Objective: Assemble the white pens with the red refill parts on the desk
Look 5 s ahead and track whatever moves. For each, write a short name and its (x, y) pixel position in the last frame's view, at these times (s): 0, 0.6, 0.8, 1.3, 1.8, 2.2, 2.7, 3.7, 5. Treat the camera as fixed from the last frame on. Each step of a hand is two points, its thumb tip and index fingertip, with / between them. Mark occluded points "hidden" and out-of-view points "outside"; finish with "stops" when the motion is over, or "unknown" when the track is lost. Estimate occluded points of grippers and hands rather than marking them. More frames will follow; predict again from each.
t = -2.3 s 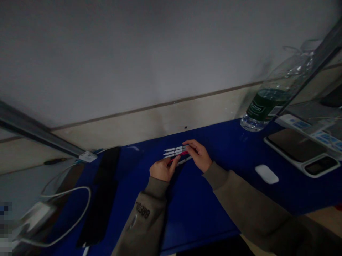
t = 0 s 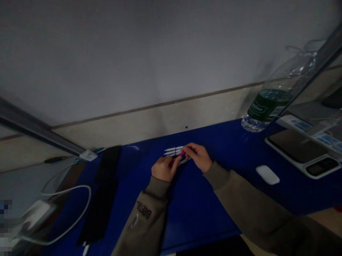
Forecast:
red refill part: (182, 153) (186, 151) (186, 150) (187, 150) (195, 152) (197, 149) (199, 145) hidden (195, 148)
left hand: (179, 158)/(173, 166) (179, 158)/(172, 166) (180, 158)/(173, 167) (180, 158)/(173, 168) (180, 158)/(173, 167) (180, 160)/(174, 167) (181, 160)/(175, 166) (181, 159)/(176, 164) (182, 161)/(177, 153)
right hand: (184, 148)/(183, 151) (190, 143)/(185, 149) (191, 142)/(186, 148) (191, 142)/(187, 148) (195, 139)/(194, 149) (183, 150)/(184, 157) (198, 137)/(197, 144) (188, 147)/(183, 150) (181, 156)/(174, 153)

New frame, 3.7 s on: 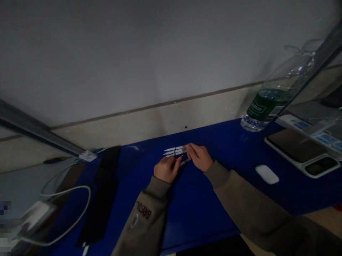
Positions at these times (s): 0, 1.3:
left hand: (180, 159)/(175, 165) (181, 162)/(177, 153)
right hand: (188, 147)/(183, 150) (181, 156)/(174, 153)

